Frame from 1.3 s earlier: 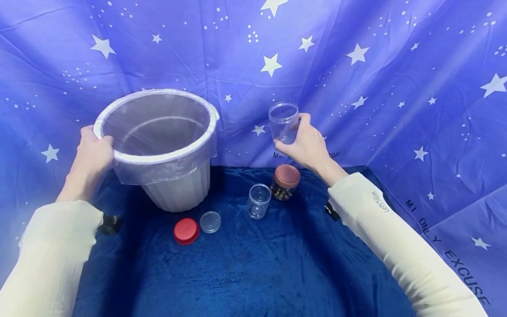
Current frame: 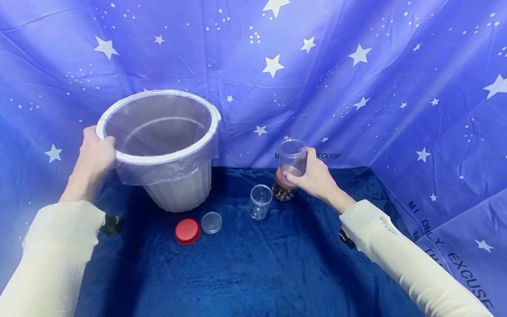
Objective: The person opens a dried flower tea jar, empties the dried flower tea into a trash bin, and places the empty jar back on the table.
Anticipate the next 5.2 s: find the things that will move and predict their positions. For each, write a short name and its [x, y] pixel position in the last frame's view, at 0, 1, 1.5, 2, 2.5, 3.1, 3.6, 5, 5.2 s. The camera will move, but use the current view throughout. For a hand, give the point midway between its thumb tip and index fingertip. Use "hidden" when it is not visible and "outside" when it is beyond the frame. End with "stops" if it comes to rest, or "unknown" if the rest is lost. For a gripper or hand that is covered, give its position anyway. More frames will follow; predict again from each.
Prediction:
empty clear plastic jar: [292, 158] [286, 175] [285, 181] [284, 190] [284, 198] [284, 203] stops
right hand: [302, 161] [294, 177] [293, 182] [291, 192] [291, 199] [291, 204] stops

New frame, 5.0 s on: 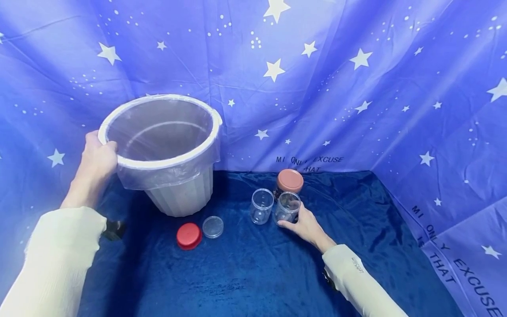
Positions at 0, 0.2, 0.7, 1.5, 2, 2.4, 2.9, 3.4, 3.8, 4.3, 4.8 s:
left hand: [108, 137] [107, 136] [107, 136] [106, 131] [97, 123] [125, 126] [173, 139] [221, 159] [251, 190] [251, 193] [256, 205]
right hand: [293, 212] [293, 212] [293, 213] [303, 214] [310, 209] [315, 209] [318, 208] [316, 199] [314, 190] [315, 186] [305, 186]

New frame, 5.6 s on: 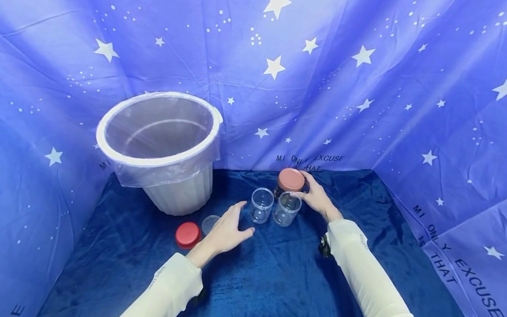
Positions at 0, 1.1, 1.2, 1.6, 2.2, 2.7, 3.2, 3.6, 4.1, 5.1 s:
clear jar of dried flower tea: [288, 190] [295, 192] [295, 193] [300, 192] [307, 187] [308, 177] [300, 172] [284, 178] [264, 192] [264, 200]
salmon-pink screw lid: [291, 179] [298, 181] [298, 181] [302, 180] [309, 173] [307, 163] [298, 159] [280, 167] [259, 186] [253, 196]
left hand: [256, 214] [253, 217] [252, 216] [250, 213] [248, 205] [247, 197] [244, 186] [245, 179] [254, 181] [264, 192]
right hand: [303, 182] [307, 185] [307, 185] [312, 184] [319, 176] [317, 166] [308, 162] [291, 170] [269, 189] [264, 198]

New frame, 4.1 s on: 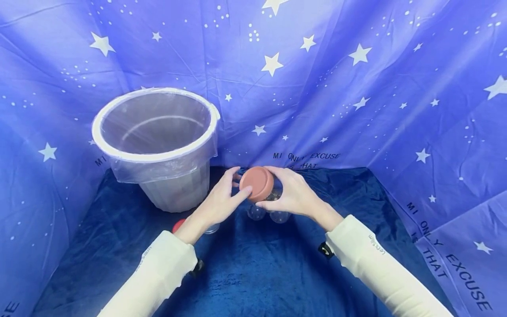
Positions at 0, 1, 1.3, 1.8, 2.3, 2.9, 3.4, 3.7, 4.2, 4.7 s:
clear jar of dried flower tea: [261, 189] [261, 197] [258, 201] [259, 204] [260, 206] [264, 219] [259, 223] [257, 219] stops
salmon-pink screw lid: [256, 183] [251, 193] [247, 193] [246, 193] [249, 195] [251, 217] [248, 218] [247, 212] [246, 208] [246, 208]
left hand: [252, 178] [261, 189] [258, 191] [258, 191] [261, 195] [268, 215] [264, 215] [261, 205] [258, 203] [255, 202]
right hand: [266, 186] [261, 195] [257, 197] [257, 207] [260, 210] [264, 223] [259, 227] [258, 221] stops

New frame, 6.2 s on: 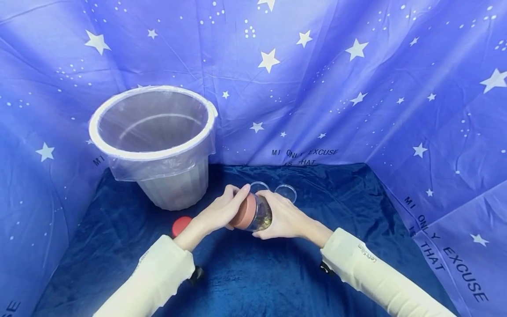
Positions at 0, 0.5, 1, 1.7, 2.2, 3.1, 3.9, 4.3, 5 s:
left hand: [252, 192] [259, 205] [259, 219] [261, 220] [262, 213] [259, 201] [261, 213] [256, 219] [261, 219]

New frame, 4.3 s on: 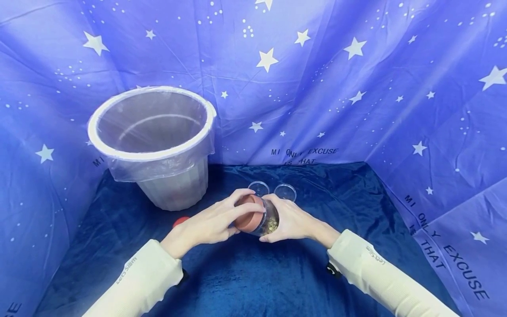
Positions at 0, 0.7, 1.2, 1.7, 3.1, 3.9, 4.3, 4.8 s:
salmon-pink screw lid: [249, 214] [247, 215] [247, 212] [247, 212] [240, 203] [234, 192] [230, 192] [227, 201]
left hand: [255, 218] [260, 219] [261, 212] [260, 208] [251, 194] [246, 184] [243, 187] [237, 199]

